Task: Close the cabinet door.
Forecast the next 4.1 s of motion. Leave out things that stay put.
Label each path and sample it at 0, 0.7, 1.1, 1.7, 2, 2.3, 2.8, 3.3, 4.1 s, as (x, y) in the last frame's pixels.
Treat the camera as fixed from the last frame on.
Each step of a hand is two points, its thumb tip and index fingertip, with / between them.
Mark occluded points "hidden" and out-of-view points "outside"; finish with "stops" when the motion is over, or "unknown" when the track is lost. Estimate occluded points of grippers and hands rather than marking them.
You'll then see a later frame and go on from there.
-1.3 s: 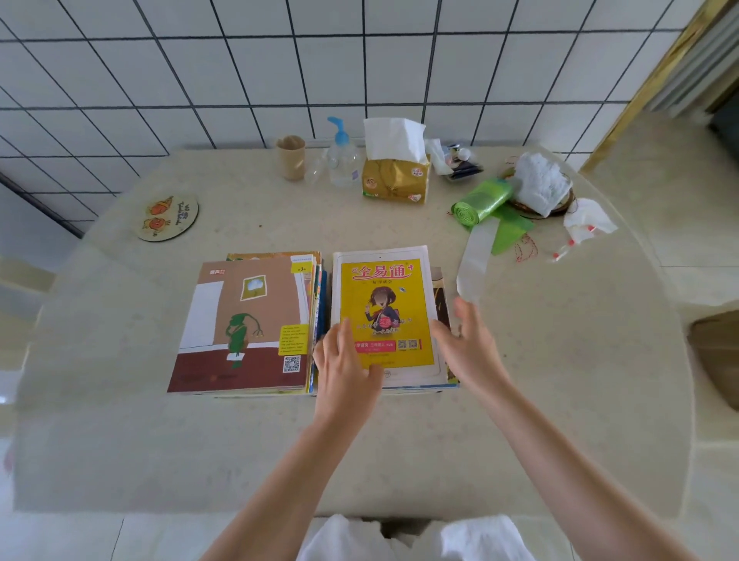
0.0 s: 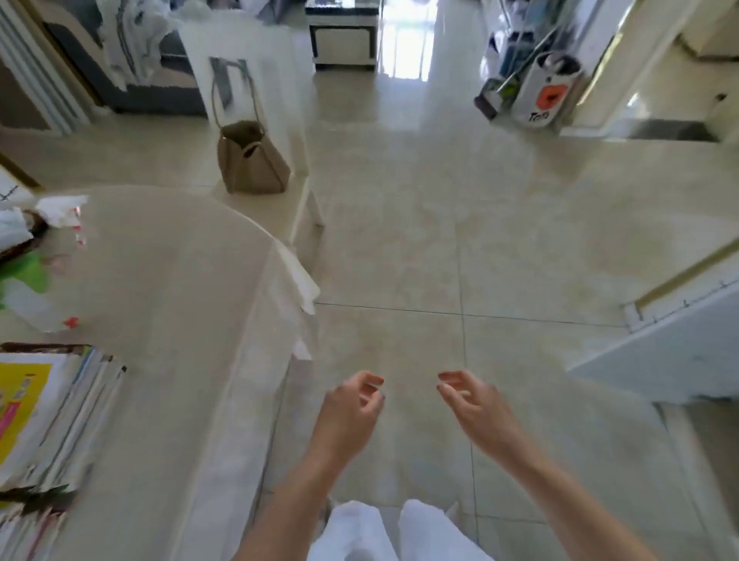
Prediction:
white left-hinged cabinet door: (676, 353) (676, 353) (676, 353) outside outside outside outside outside outside
left hand: (380, 394)/(385, 386) (702, 383)/(737, 380) outside outside outside outside outside outside outside
right hand: (442, 386)/(438, 377) outside outside outside outside outside outside outside outside

